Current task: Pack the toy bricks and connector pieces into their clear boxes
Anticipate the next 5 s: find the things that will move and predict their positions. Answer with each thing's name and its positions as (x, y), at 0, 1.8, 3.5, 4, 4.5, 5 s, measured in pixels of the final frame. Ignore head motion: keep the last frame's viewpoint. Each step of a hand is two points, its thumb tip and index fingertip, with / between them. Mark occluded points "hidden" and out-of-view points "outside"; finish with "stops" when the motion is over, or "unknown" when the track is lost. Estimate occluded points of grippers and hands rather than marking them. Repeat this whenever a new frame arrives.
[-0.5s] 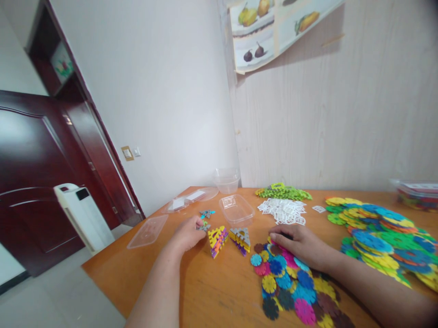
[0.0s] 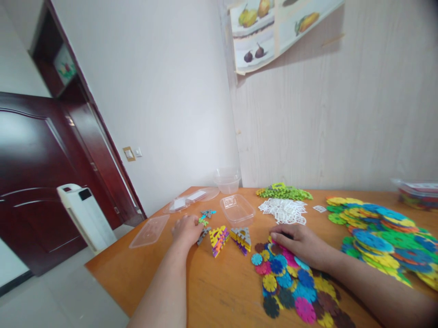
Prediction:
green triangle piece: (203, 222) (213, 231) (206, 231) stops
purple triangle piece: (201, 236) hidden (191, 241) (186, 234) (204, 229) (202, 232)
left hand: (203, 224)/(201, 222) (209, 240)/(208, 235) (191, 230)/(188, 232) (184, 241)/(184, 238) (202, 235)/(206, 226) (198, 217)/(202, 210)

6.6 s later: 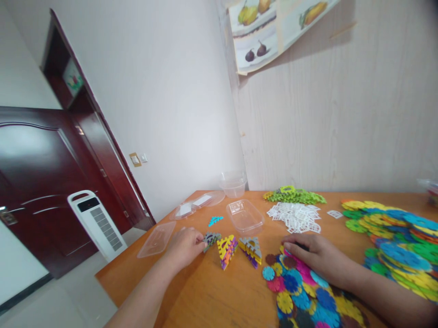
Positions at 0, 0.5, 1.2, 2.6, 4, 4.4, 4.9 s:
blue triangle piece: (216, 220) (216, 220) (212, 216) (213, 238) stops
left hand: (205, 245)/(203, 247) (208, 225)/(206, 225) (211, 220)/(210, 220) (208, 225)/(202, 219) unknown
right hand: (287, 247)/(282, 249) (287, 245)/(280, 247) (287, 246)/(281, 247) (295, 231)/(287, 242) (259, 211)/(261, 204) (256, 209)/(257, 199) (259, 211)/(251, 210)

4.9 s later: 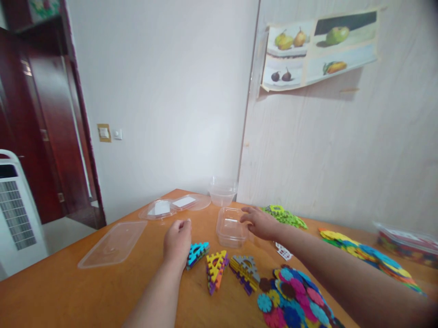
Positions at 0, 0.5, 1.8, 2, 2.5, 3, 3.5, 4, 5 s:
gray triangle piece: (247, 264) (247, 264) (247, 264) (246, 264) (241, 236) (226, 229) (227, 234) (224, 235) (220, 236)
right hand: (250, 226)/(241, 223) (237, 238)/(237, 238) (261, 287)/(246, 255) (261, 289)/(245, 255) (246, 253)/(243, 234) (223, 234)/(233, 235) (226, 233)/(235, 239) (231, 234)/(230, 238) (228, 245)/(231, 247)

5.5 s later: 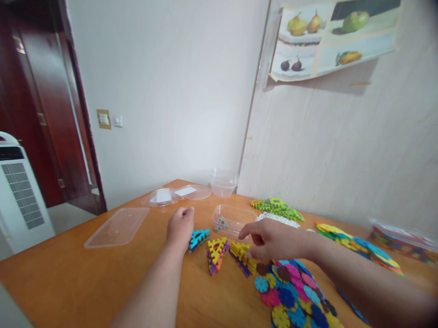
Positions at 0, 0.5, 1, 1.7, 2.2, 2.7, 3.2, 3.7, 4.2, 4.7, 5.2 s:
yellow triangle piece: (243, 251) (243, 251) (233, 237) (221, 221) (216, 224) (216, 224) (216, 224) (216, 224) hidden hidden hidden
yellow triangle piece: (216, 250) (216, 250) (216, 250) (216, 250) (216, 250) (216, 250) (215, 251) (218, 217) (220, 222) (216, 222) (216, 222)
right hand: (251, 253)/(241, 240) (257, 272)/(245, 245) (226, 221)/(234, 223) (225, 221)/(229, 226) (228, 216)/(229, 219) (223, 264)/(209, 240) (223, 259)/(208, 252) (222, 220)/(225, 219) (220, 217)/(229, 222) (221, 219)/(226, 222) (227, 244)/(215, 241)

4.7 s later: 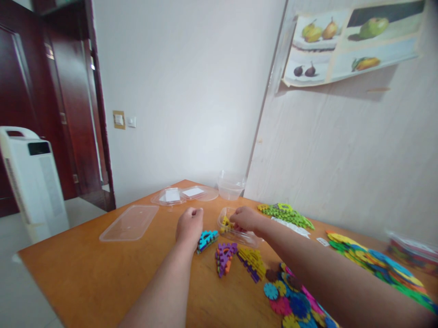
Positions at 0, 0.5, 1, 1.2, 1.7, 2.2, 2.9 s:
purple triangle piece: (225, 254) (225, 254) (224, 242) (224, 237) (232, 218) (226, 224) (224, 222)
right hand: (229, 221)/(234, 224) (237, 247)/(224, 242) unknown

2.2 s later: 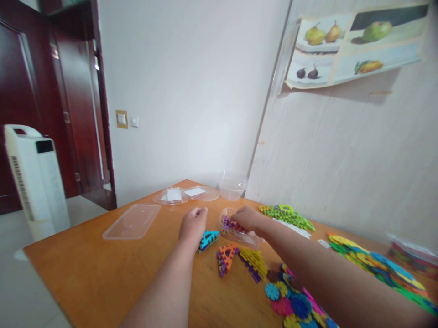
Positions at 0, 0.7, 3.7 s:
orange triangle piece: (227, 255) (226, 256) (226, 222)
right hand: (230, 220)/(234, 226) (241, 265)/(219, 254) (263, 257)/(256, 250)

